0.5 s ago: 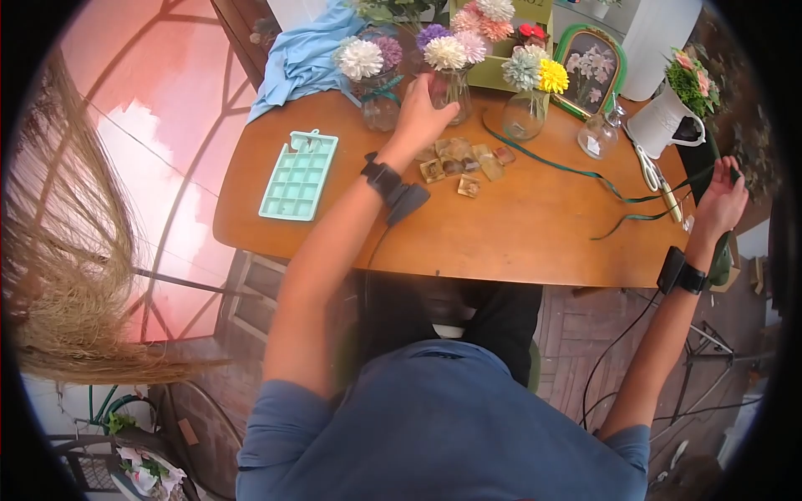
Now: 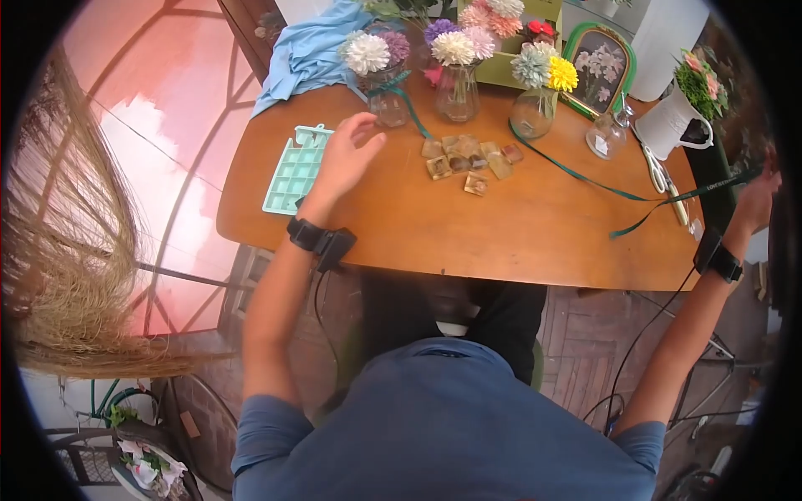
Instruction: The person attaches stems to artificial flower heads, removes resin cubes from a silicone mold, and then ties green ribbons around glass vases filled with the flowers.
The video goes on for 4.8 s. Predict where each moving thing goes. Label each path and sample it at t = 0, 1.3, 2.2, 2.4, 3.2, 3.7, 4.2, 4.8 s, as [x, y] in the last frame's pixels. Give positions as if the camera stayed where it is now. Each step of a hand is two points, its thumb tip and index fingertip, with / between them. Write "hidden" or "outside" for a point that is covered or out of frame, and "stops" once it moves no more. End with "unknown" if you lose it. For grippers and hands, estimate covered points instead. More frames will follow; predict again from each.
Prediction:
green ribbon: [652, 200] [574, 157] [574, 157] [574, 157] [634, 184] [638, 193] [626, 187] [626, 187]
green ribbon: [393, 90] [399, 88] [605, 197] [590, 192] [631, 182] [629, 182] [609, 184] [609, 184]
white, mauve and pale blue flower bunch: [373, 51] [373, 51] [373, 51] [373, 51] [373, 51] [373, 51] [373, 51] [371, 32]
left hand: [382, 137]/[375, 119] [404, 101]/[374, 79] [403, 103]/[370, 82] [403, 103]/[369, 82] [507, 178]/[514, 152] [475, 168]/[481, 154] [449, 124]/[453, 103] [385, 29]/[374, 15]

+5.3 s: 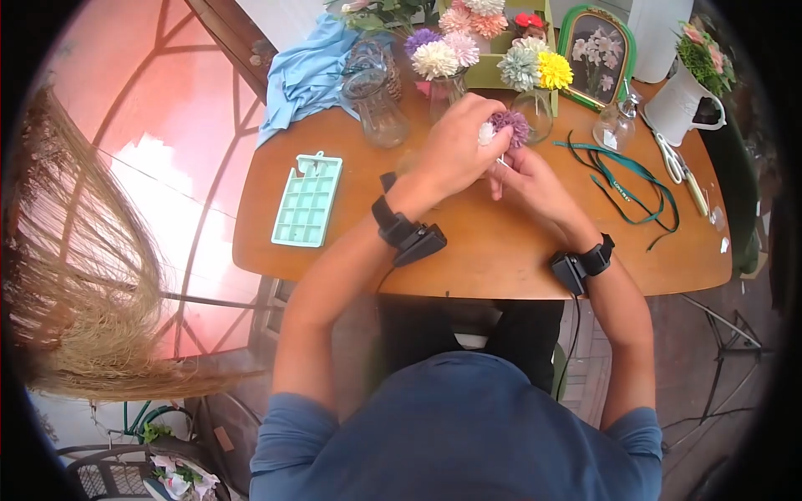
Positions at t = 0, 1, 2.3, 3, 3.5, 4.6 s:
white, mauve and pale blue flower bunch: [499, 132] [508, 186] [493, 194] stops
cream, pink and purple flower bunch: [440, 53] [440, 53] [517, 110] [510, 131] [504, 126] [507, 147]
yellow and pale blue flower bunch: [535, 66] [535, 66] [535, 66] [535, 66] [535, 66] [548, 56]
left hand: [508, 133]/[499, 109] [510, 202]/[513, 180] [525, 106]/[512, 77] [518, 129]/[512, 108] [509, 115]/[508, 106] [563, 61]/[551, 40]
right hand: [489, 166]/[480, 156] [537, 164]/[528, 149] [516, 161]/[523, 125] [519, 151]/[512, 162] [534, 149]/[542, 169] [543, 143]/[545, 138]

